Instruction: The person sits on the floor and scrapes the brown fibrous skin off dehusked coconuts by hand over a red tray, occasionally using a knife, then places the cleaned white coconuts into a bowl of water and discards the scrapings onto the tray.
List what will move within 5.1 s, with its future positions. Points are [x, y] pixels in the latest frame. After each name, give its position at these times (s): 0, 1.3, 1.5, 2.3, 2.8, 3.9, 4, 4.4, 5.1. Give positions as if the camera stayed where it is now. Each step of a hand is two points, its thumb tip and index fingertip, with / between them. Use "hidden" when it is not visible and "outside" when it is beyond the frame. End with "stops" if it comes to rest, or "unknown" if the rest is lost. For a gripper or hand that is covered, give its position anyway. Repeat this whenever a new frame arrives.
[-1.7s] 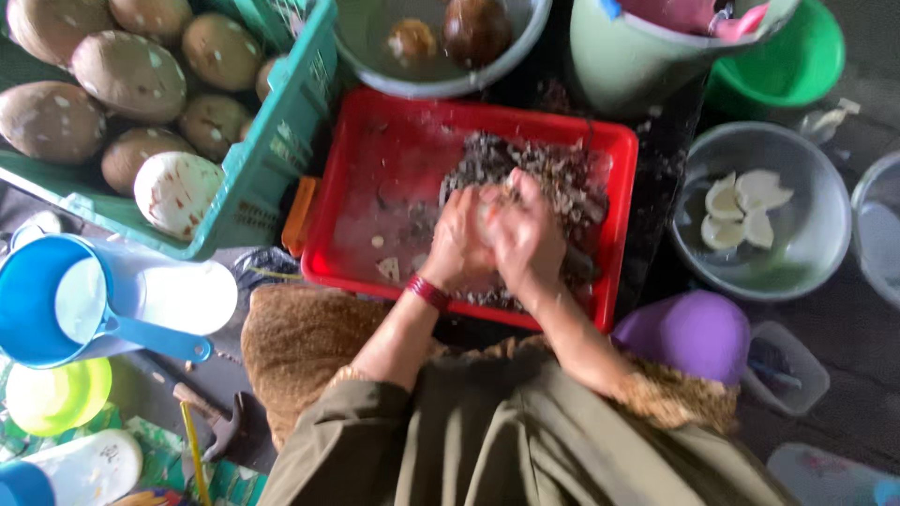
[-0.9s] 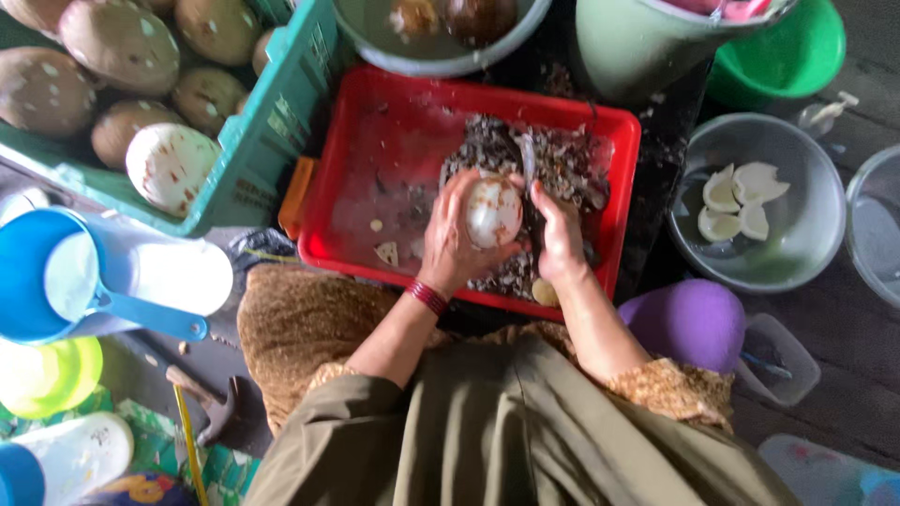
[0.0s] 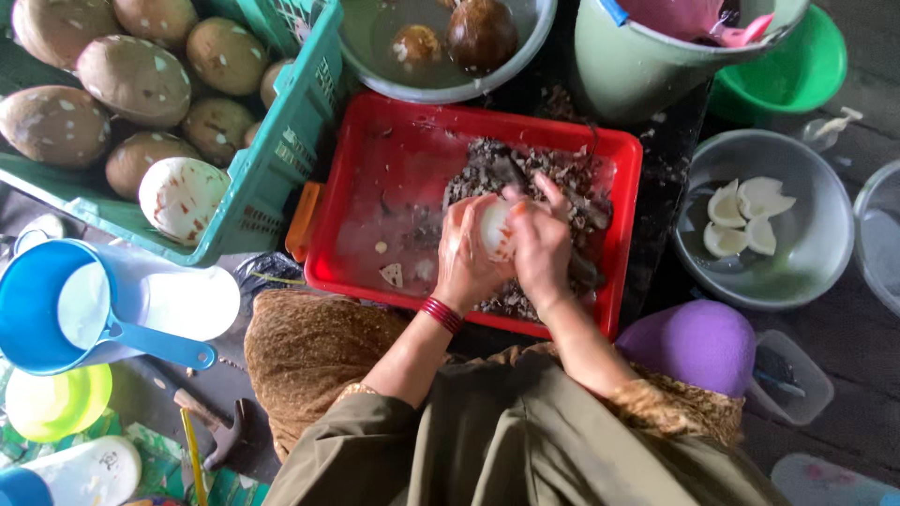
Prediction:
peeled white coconut: [495, 229] [500, 236] [496, 227] [501, 232] [494, 232] [493, 228] [491, 221] [479, 188] [435, 66]
small scraping knife: [517, 179] [532, 184] [478, 214] [509, 176] [525, 183] [465, 212] [459, 215] [555, 199] hidden
left hand: [513, 258]/[493, 203] [516, 270]/[492, 204] [519, 248]/[493, 193] [519, 264]/[505, 200] [511, 271]/[483, 203] [515, 255]/[498, 203] [516, 252]/[504, 209] [506, 218]/[473, 153] [434, 74]/[424, 29]
right hand: [515, 214]/[505, 196] [539, 207]/[518, 204] [504, 221]/[506, 204] [514, 206]/[503, 201] [539, 201]/[522, 196] [500, 204]/[521, 175] [491, 221]/[496, 214] [543, 197]/[544, 182] [453, 82]/[461, 80]

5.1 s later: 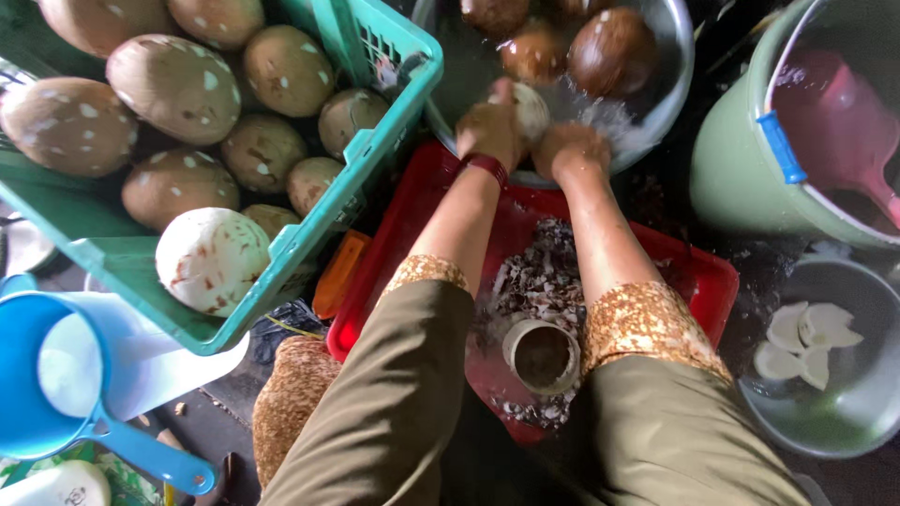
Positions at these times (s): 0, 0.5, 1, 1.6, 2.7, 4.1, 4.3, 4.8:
peeled white coconut: [519, 115] [528, 97] [572, 232] [544, 297] [552, 333] [547, 257] [571, 283] [555, 266]
white coconut with brown flecks: [212, 260] [212, 260] [212, 260] [212, 260] [212, 260] [212, 260] [212, 260] [194, 211]
grey plastic basin: outside outside outside outside outside [536, 238] [535, 241] [524, 276]
left hand: [516, 124]/[517, 73] [563, 119]/[516, 48] [538, 228]/[539, 221] [536, 284]/[537, 255] [485, 295]/[479, 260] [437, 257]/[416, 186] [249, 171]/[194, 118] [248, 183]/[153, 149]
right hand: [535, 138]/[543, 135] [548, 142]/[573, 106] [580, 253]/[599, 187] [576, 263]/[574, 261] outside [647, 308]/[643, 289] [663, 289]/[654, 276] [646, 319]/[696, 274]

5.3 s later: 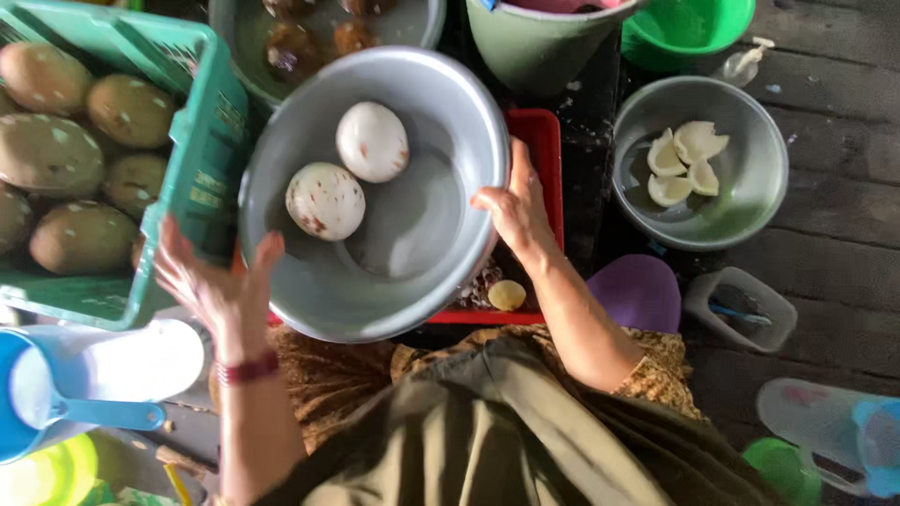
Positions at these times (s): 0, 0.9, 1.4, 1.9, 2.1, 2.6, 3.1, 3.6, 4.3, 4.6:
peeled white coconut: [373, 142] [837, 305] [700, 449] [746, 389] [729, 360] stops
white coconut with brown flecks: [325, 201] [754, 340] [669, 409] [735, 339] [738, 315] stops
small brown-skinned coconut: [355, 47] [355, 47] [355, 47] [355, 47] [355, 47] [355, 47] [361, 45] [359, 22] [402, 171] [433, 229]
small scraping knife: [520, 249] [520, 249] [520, 249] [520, 249] [520, 249] [501, 217] [501, 224] [505, 215] [475, 148] [442, 175]
grey plastic basin: [375, 194] [781, 358] [689, 447] [726, 359] [747, 319] stops
small clear plastic tub: [741, 309] [741, 309] [741, 309] [797, 272] [812, 245] stops
left hand: [283, 237]/[168, 215] [644, 283]/[616, 204] [498, 210]/[486, 174] [403, 223]/[392, 196] [388, 229]/[373, 198] [358, 195]/[339, 171] [389, 75]/[368, 13] [389, 35]/outside [381, 173]/[376, 133] [451, 254]/[412, 201]
right hand: [486, 198]/[494, 148] outside outside [666, 399]/[638, 396] [666, 365]/[650, 372] [522, 218]/[508, 203] [507, 256]/[498, 218] [506, 269]/[479, 222] [491, 177]/[483, 175] [471, 204]/[455, 192]

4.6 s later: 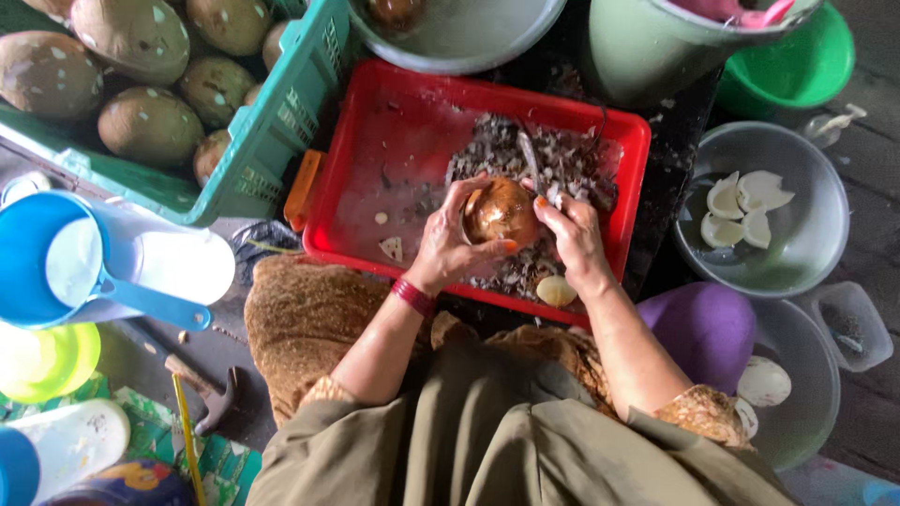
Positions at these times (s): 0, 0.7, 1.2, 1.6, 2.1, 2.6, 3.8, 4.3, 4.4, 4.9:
small scraping knife: [532, 163] [546, 169] [532, 165] [535, 200] [468, 211] hidden [486, 209] [519, 167] [525, 159] [522, 166]
left hand: [512, 245]/[485, 182] [513, 262]/[483, 190] [510, 266]/[471, 191] [517, 253]/[481, 188] [523, 248]/[492, 179] [522, 258]/[513, 188] [522, 249]/[507, 178] [518, 249]/[499, 182] [517, 261]/[501, 191] [518, 264]/[519, 184]
right hand: [543, 201]/[527, 184] [560, 203]/[541, 195] [544, 205]/[520, 198] [514, 226]/[505, 215] [501, 226]/[500, 214] [521, 212]/[518, 204] [513, 218]/[512, 214] [519, 207]/[512, 204] [516, 191]/[496, 188] [537, 184]/[524, 182]

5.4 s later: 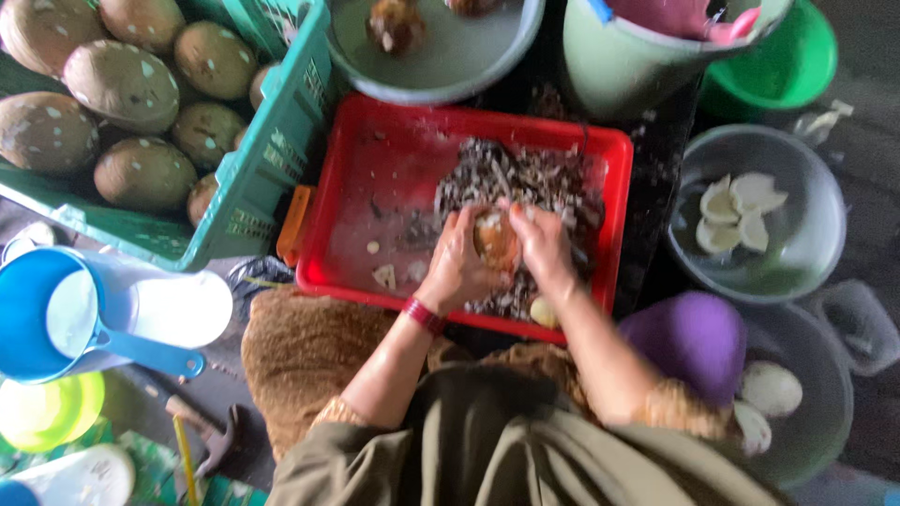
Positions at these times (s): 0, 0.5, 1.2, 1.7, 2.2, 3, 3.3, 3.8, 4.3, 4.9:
left hand: [512, 278]/[486, 207] [515, 276]/[481, 195] [506, 283]/[493, 209] [506, 274]/[514, 211] [513, 266]/[505, 208] [515, 280]/[498, 210] [511, 280]/[493, 212] [512, 273]/[491, 207] [510, 271]/[488, 202] [515, 273]/[494, 207]
right hand: [511, 212]/[496, 207] [517, 227]/[504, 222] [507, 213]/[489, 216] [527, 213]/[514, 225] [506, 221]/[507, 220] [518, 214]/[504, 206] [506, 218]/[488, 216] [505, 201]/[503, 207] [523, 215]/[512, 211] [497, 230]/[513, 196]

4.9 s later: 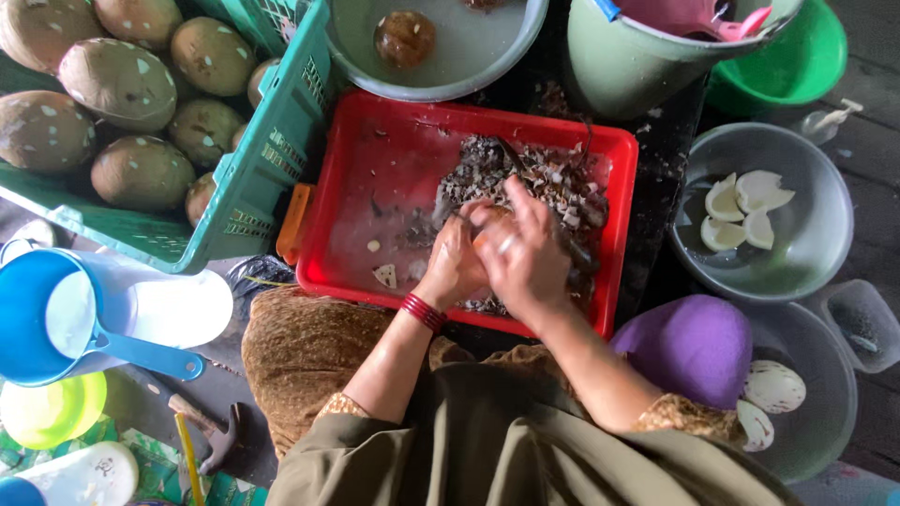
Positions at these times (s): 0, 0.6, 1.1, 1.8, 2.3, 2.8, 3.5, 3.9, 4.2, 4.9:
small scraping knife: [513, 178] [511, 178] [511, 179] [509, 181] hidden hidden [505, 180] [489, 197] [474, 211] [524, 182]
left hand: [514, 272]/[494, 205] [511, 270]/[496, 194] [516, 273]/[495, 205] [509, 275]/[506, 202] [514, 279]/[495, 207] [510, 272]/[492, 196] [504, 281]/[505, 204] [519, 247]/[495, 200] [515, 262]/[495, 192] [512, 274]/[503, 207]
right hand: [496, 227]/[513, 193] [520, 201]/[509, 197] [508, 211]/[501, 212] [513, 196]/[505, 206] [510, 200]/[499, 213] [510, 221]/[505, 211] [512, 202]/[502, 209] [519, 204]/[512, 199] [512, 210]/[529, 185] [529, 200]/[509, 203]

